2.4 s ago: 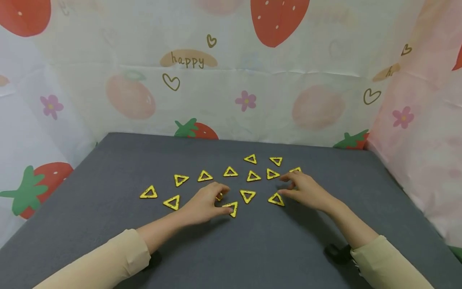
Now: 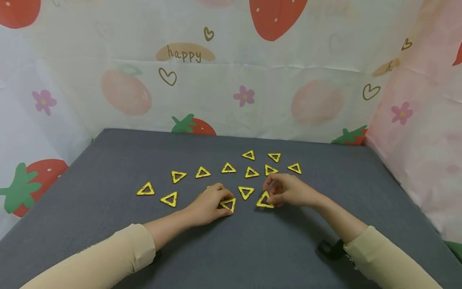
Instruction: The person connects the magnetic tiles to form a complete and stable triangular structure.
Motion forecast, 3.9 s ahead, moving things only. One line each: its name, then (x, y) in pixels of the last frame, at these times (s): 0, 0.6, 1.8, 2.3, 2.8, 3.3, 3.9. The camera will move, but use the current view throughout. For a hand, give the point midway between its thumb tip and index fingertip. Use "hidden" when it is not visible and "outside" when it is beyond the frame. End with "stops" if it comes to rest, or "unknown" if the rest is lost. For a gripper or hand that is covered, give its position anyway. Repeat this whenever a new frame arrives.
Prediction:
yellow and red triangular magnetic tile: (265, 201) (249, 226) (243, 233) stops
yellow and red triangular magnetic tile: (229, 205) (229, 205) (229, 204) (229, 204) (227, 204) (229, 208) (229, 222)
left hand: (231, 202) (231, 202) (231, 201) (231, 201) (230, 200) (229, 202) (230, 215)
right hand: (260, 193) (245, 216) (238, 222) (241, 225) stops

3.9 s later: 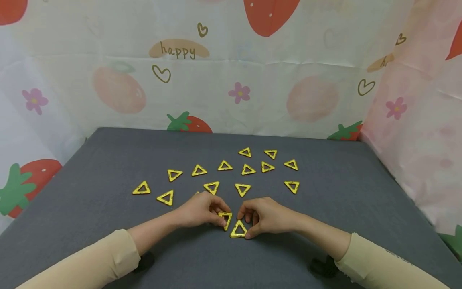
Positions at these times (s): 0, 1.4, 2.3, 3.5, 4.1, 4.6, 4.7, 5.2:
left hand: (227, 213) (232, 222) stops
right hand: (238, 223) (239, 223) (239, 223) (276, 173) (286, 178) (285, 183) stops

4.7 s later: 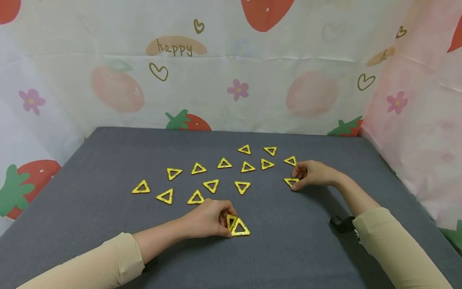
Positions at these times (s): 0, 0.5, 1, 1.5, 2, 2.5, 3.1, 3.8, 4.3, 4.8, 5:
yellow and red triangular magnetic tile: (292, 182) (293, 182) (290, 182) (277, 187) (264, 198) (255, 211) (250, 219) (249, 221) (247, 220) stops
right hand: (286, 180) (287, 180) (283, 179) (272, 182) (260, 193) (252, 206) (247, 213) (245, 217) stops

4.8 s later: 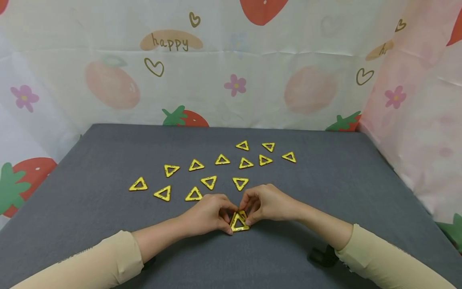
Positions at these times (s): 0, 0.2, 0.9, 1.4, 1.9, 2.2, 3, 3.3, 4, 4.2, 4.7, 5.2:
right hand: (240, 213) (239, 213) (239, 214) (241, 211) (247, 186) (245, 178) (235, 179) (236, 180) (238, 180) (237, 179) (232, 179) (237, 179)

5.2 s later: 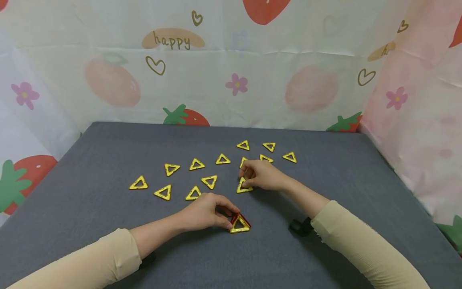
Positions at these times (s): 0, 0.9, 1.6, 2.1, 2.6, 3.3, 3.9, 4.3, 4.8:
yellow and red triangular magnetic tile: (244, 186) (245, 186) (251, 189) (247, 204) (241, 224) stops
right hand: (237, 179) (242, 181) (248, 186) (245, 197) (240, 216) (239, 220) (239, 214) (242, 218) (242, 220)

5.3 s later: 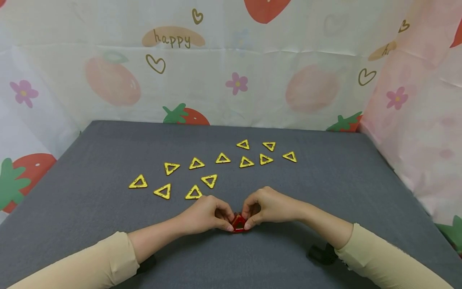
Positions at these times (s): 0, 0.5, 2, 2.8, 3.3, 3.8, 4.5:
yellow and red triangular magnetic tile: (240, 227) (240, 227) (290, 174) (304, 173) stops
yellow and red triangular magnetic tile: (235, 219) (235, 219) (287, 170) (300, 170) stops
yellow and red triangular magnetic tile: (243, 219) (243, 219) (293, 170) (307, 168) stops
yellow and red triangular magnetic tile: (239, 224) (239, 224) (291, 173) (304, 172) stops
left hand: (231, 221) (231, 221) (279, 169) (292, 169) (291, 170) (292, 170) (280, 169)
right hand: (241, 220) (241, 220) (286, 171) (300, 169) (301, 170) (300, 170) (299, 154)

